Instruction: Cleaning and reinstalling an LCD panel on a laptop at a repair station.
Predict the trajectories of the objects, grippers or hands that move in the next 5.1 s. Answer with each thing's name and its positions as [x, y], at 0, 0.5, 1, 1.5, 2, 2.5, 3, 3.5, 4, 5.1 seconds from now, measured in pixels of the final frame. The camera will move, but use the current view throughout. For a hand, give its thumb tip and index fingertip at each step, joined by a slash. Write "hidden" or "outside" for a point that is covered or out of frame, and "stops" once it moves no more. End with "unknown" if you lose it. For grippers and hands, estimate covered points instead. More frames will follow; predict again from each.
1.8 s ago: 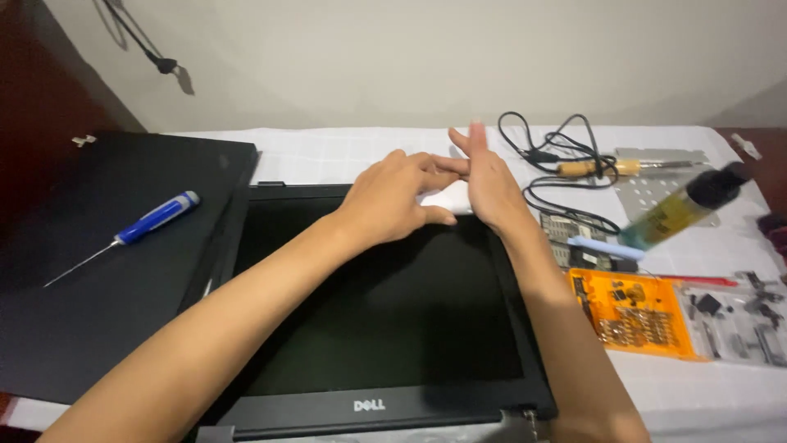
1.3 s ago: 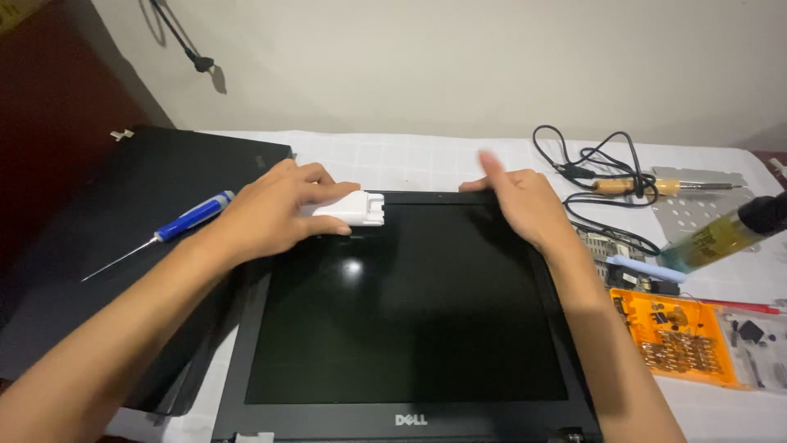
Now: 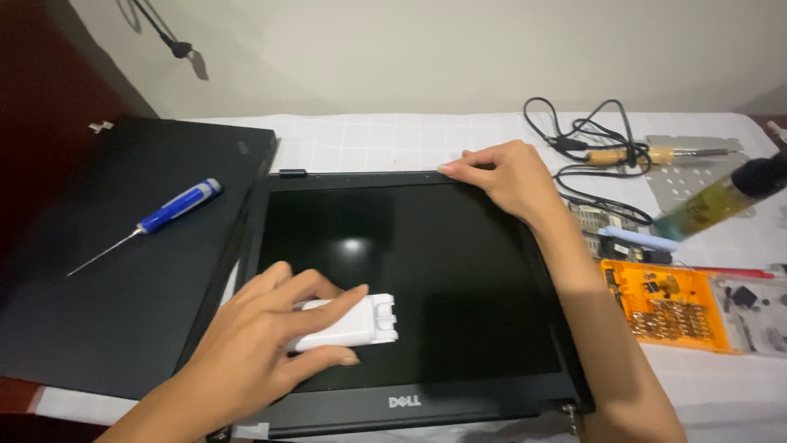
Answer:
white screen cleaning brush: [341, 322] [480, 317] [498, 280] [472, 268] [467, 274] [357, 284] [311, 288] [365, 198] [407, 210] [461, 188]
left hand: [350, 355]/[368, 290] [496, 353]/[505, 291] [514, 313]/[521, 262] [476, 293]/[491, 246] [476, 301]/[486, 256] [352, 316]/[378, 271] [308, 318]/[343, 271] [357, 210]/[371, 174] [401, 224]/[410, 195] [453, 203]/[462, 170]
right hand: [442, 171]/[448, 169] [446, 168]/[449, 170] [447, 164]/[450, 175] [445, 157]/[451, 169] [436, 165]/[439, 167] [439, 177]/[433, 169] [438, 177]/[434, 170] [441, 174]/[433, 171] [449, 165]/[443, 165] [469, 154]/[460, 132]

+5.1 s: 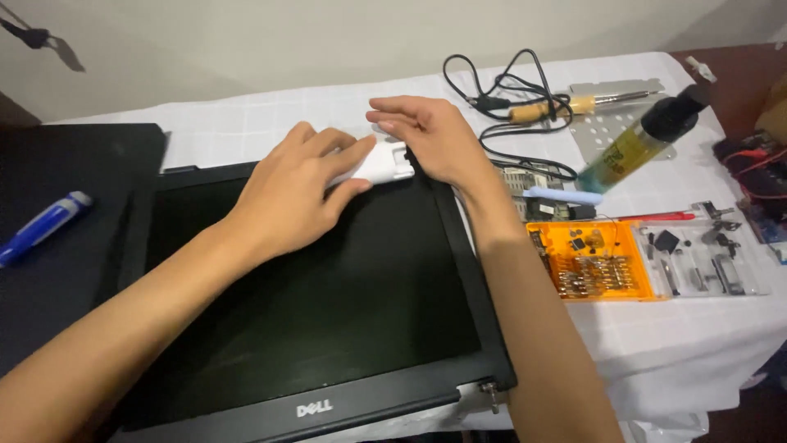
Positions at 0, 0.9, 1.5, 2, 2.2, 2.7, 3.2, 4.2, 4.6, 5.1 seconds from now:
white screen cleaning brush: [373, 166] [410, 256] [394, 167] [425, 311] [432, 352] [378, 165] [385, 280] [221, 390] [346, 360] [418, 347]
left hand: [364, 184]/[373, 145] [405, 285]/[416, 229] [383, 184]/[398, 145] [424, 346]/[437, 281] [437, 387]/[450, 317] [374, 183]/[394, 133] [385, 312]/[396, 251] [213, 433]/[247, 352] [345, 411]/[363, 341] [423, 385]/[440, 319]
right hand: [380, 126]/[367, 102] [403, 98]/[391, 77] [429, 77]/[405, 74] [385, 111]/[383, 89] [381, 115]/[378, 97] [393, 94]/[372, 135] [375, 129]/[371, 119] [373, 132]/[369, 125] [378, 130]/[374, 125] [359, 139]/[355, 145]

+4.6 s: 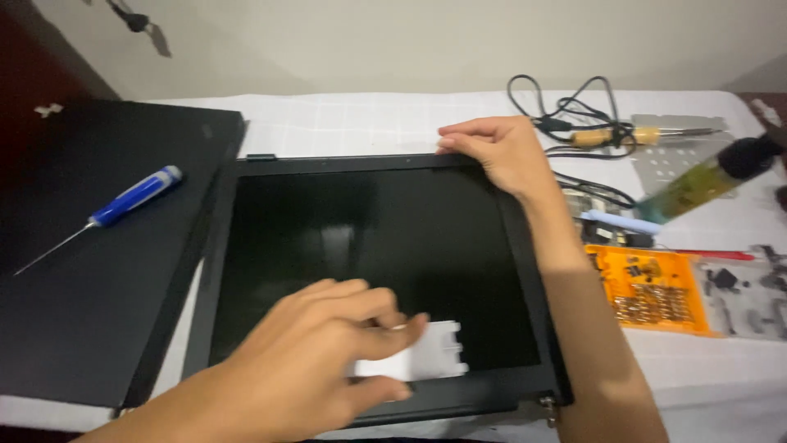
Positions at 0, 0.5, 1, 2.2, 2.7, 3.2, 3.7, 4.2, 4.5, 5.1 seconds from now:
white screen cleaning brush: [407, 352] [478, 348] [376, 353] [310, 183] [292, 308] [307, 366] [403, 358] [392, 193] [393, 179] [417, 355]
left hand: [405, 400]/[425, 336] [482, 385]/[501, 324] [369, 389]/[398, 325] [305, 198]/[319, 160] [285, 343]/[306, 277] [308, 403]/[328, 330] [406, 390]/[423, 332] [387, 212]/[399, 165] [393, 197]/[397, 159] [423, 390]/[444, 326]
right hand: [446, 139]/[441, 134] [432, 146]/[425, 151] [420, 162]/[410, 151] [411, 163]/[409, 147] [420, 164]/[414, 153] [421, 164]/[416, 154] [423, 162]/[411, 155] [431, 145]/[412, 156] [422, 145]/[415, 160] [426, 152]/[419, 160]

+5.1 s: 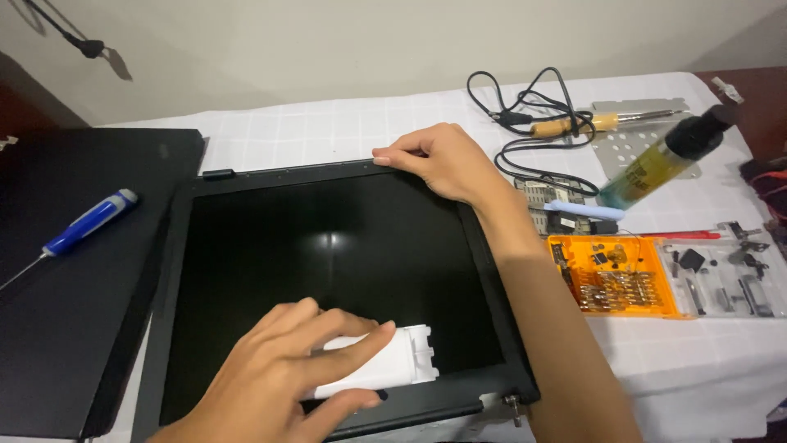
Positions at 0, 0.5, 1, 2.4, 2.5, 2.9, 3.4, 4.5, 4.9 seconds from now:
white screen cleaning brush: [373, 363] [453, 358] [447, 345] [382, 204] [381, 196] [388, 282] [344, 344] [286, 217] [234, 385]
left hand: [381, 399]/[399, 331] [463, 393]/[471, 328] [458, 377]/[466, 316] [381, 226]/[390, 177] [380, 215]/[390, 173] [392, 322]/[396, 249] [348, 384]/[369, 314] [285, 240]/[300, 193] [229, 430]/[255, 357]
right hand: [377, 156]/[375, 164] [381, 157]/[377, 164] [378, 153]/[378, 165] [391, 119]/[376, 158] [385, 151]/[376, 160] [378, 158]/[378, 157] [377, 156]/[378, 154] [376, 171]/[375, 153] [375, 170]/[378, 153]

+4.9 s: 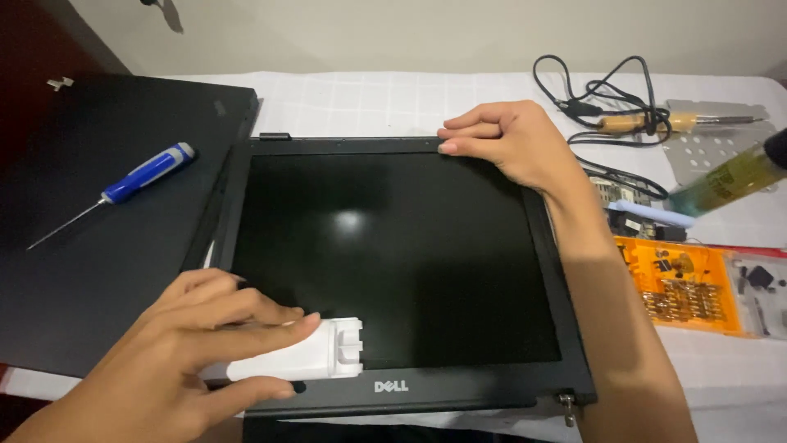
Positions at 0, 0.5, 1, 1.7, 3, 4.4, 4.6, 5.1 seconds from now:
white screen cleaning brush: [295, 351] [344, 341] [463, 266] [356, 334] [491, 343] [419, 219] [389, 157] [247, 131]
left hand: [288, 394]/[318, 326] [348, 385]/[370, 321] [465, 306]/[477, 242] [341, 374]/[389, 311] [489, 388]/[521, 329] [434, 242]/[452, 200] [403, 232]/[416, 145] [217, 81]/[297, 129]
right hand: [443, 149]/[444, 132] [443, 149]/[444, 134] [453, 128]/[445, 142] [452, 126]/[448, 141] [456, 117]/[451, 141] stops

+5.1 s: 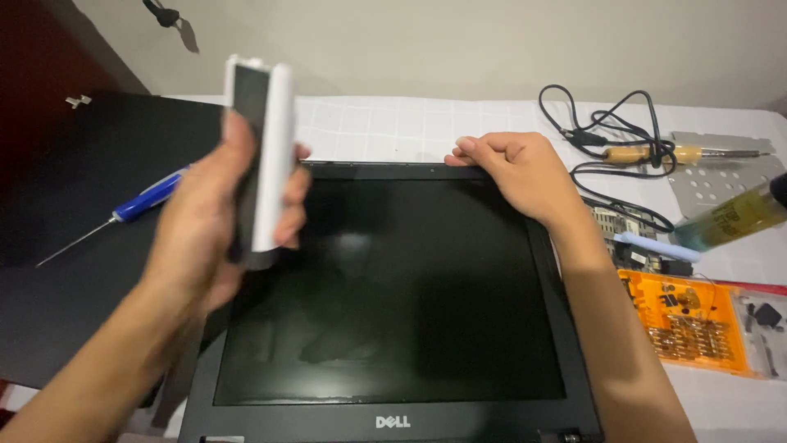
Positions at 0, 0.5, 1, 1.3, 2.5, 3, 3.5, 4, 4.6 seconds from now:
white screen cleaning brush: [259, 160] [331, 194] [416, 182] [477, 191] [337, 234] [398, 280] [471, 274] [413, 229] [300, 350]
left hand: [234, 115]/[308, 157] [336, 215]/[335, 170] [424, 202]/[420, 162] [489, 212]/[487, 168] [342, 266]/[343, 206] [395, 315]/[401, 249] [465, 301]/[480, 246] [415, 258]/[418, 207] [289, 384]/[331, 315]
right hand: [463, 140]/[454, 162] [506, 106]/[474, 142] [520, 102]/[470, 135] [519, 108]/[473, 135] [465, 159]/[459, 164] [454, 181]/[461, 162] [507, 112]/[463, 159] [483, 135]/[465, 157] [503, 120]/[485, 147]

